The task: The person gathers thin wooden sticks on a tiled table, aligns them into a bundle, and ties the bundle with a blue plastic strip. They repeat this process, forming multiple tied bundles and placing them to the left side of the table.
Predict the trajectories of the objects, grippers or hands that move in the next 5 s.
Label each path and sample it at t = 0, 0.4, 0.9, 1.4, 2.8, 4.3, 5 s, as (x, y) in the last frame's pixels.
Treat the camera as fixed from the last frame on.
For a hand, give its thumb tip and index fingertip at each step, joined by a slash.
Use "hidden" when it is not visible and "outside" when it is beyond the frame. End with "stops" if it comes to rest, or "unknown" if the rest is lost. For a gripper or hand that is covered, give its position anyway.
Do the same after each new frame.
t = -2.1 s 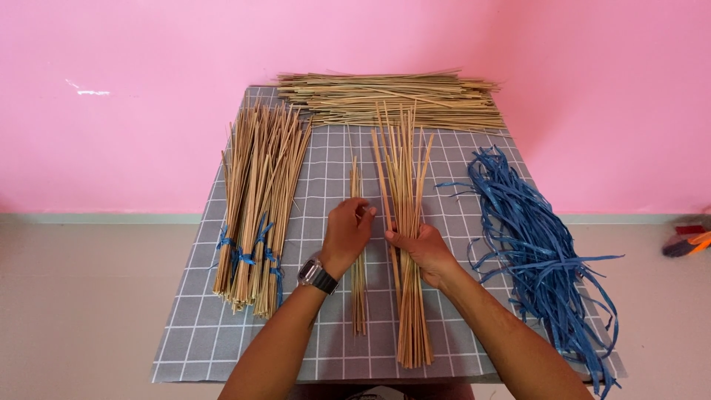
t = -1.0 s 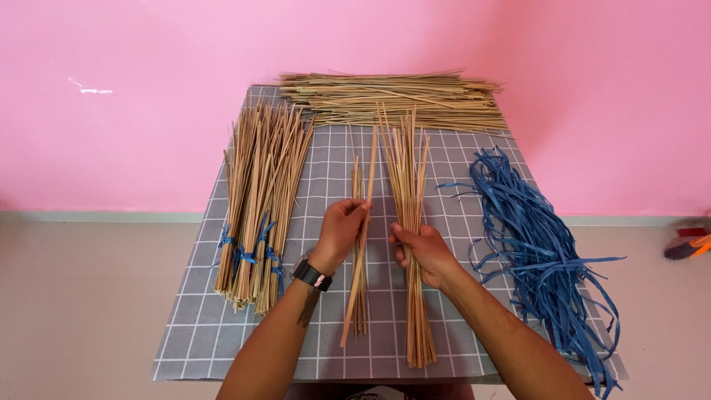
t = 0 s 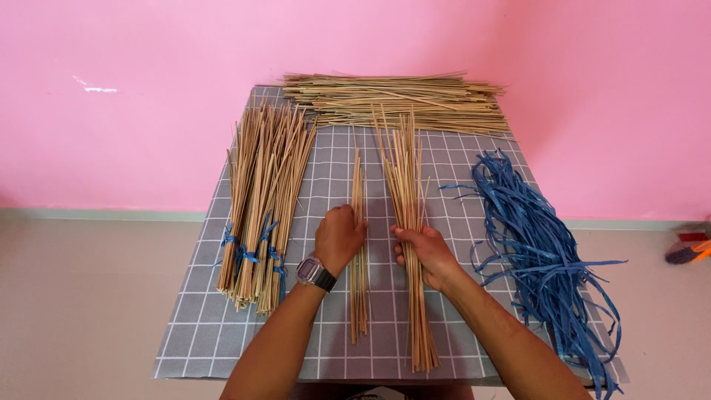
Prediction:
left hand: (363, 222)/(352, 225) (354, 217)/(349, 218) (395, 223)/(396, 224) (385, 218)/(387, 222) (363, 206)/(367, 209) (350, 215)/(348, 217) (392, 223)/(393, 225)

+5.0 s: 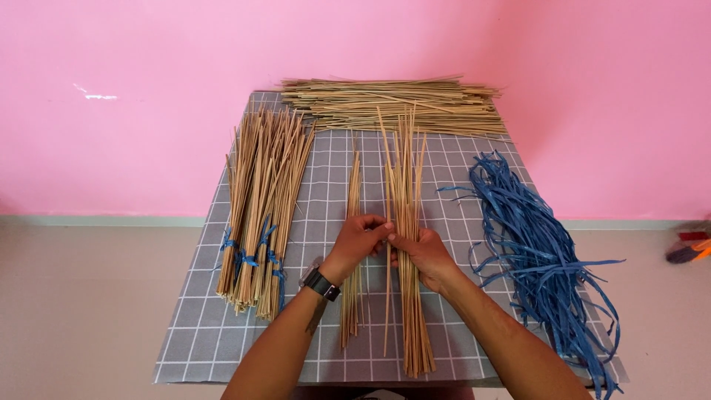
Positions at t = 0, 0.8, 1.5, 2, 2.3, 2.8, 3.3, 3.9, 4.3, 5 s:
left hand: (391, 224)/(391, 227) (335, 208)/(340, 203) (370, 211)/(375, 212) (379, 217)/(382, 221) (353, 202)/(357, 205) (338, 219)/(340, 224) (372, 211)/(376, 217) (377, 217)/(379, 220) (336, 202)/(336, 202) (346, 203)/(348, 204)

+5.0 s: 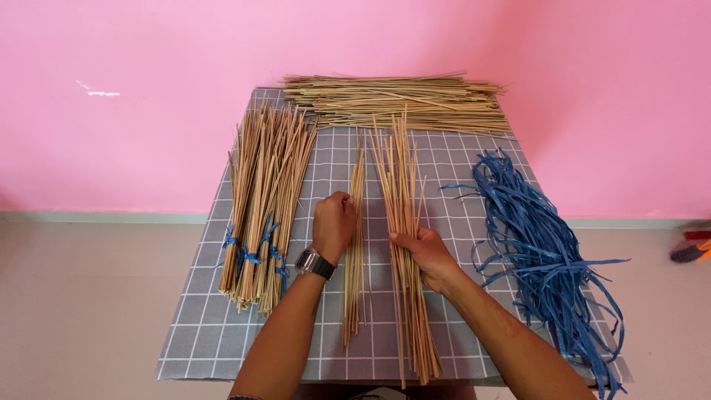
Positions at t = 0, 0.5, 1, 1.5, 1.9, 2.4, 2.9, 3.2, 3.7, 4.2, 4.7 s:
left hand: (349, 201)/(350, 202) (390, 223)/(388, 225) (349, 200)/(345, 196) (351, 203)/(354, 201) (360, 205)/(360, 206) (392, 223)/(390, 222) (355, 214)/(355, 210) (357, 221)/(349, 226) (367, 227)/(352, 229) (394, 223)/(389, 228) (371, 210)/(373, 211)

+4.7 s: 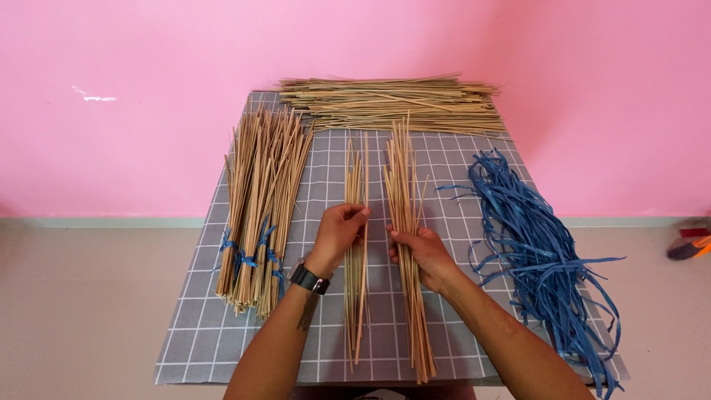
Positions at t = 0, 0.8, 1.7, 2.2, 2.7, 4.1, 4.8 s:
left hand: (368, 211)/(370, 211) (345, 219)/(346, 222) (371, 211)/(376, 216) (343, 204)/(347, 199) (349, 207)/(350, 205) (341, 201)/(342, 200) (358, 208)/(360, 211)

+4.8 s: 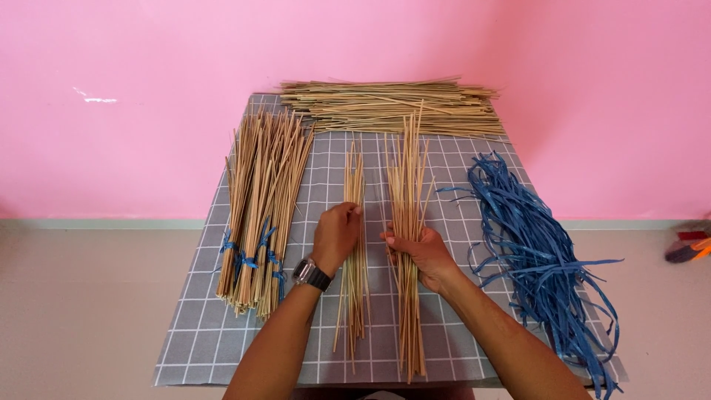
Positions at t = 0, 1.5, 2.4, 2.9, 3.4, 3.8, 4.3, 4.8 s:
left hand: (358, 210)/(360, 213) (338, 212)/(339, 216) (387, 224)/(387, 224) (346, 203)/(350, 204) (355, 216)/(342, 224) (362, 216)/(346, 223) (388, 224)/(388, 225) (344, 208)/(346, 208)

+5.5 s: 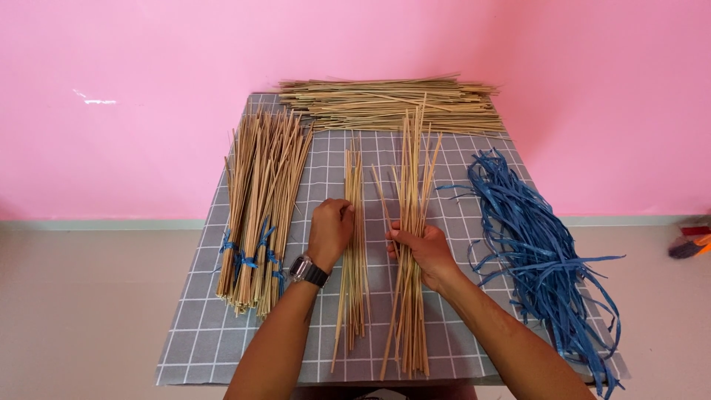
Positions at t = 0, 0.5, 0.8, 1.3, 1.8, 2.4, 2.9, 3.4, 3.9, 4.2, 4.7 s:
left hand: (352, 207)/(353, 208) (392, 218)/(391, 224) (391, 219)/(392, 224) (387, 222)/(386, 228) (391, 223)/(390, 230) (383, 221)/(385, 227) (387, 223)/(387, 228) (387, 225)/(389, 228) (373, 212)/(374, 207) (382, 217)/(380, 213) (380, 215)/(380, 213)

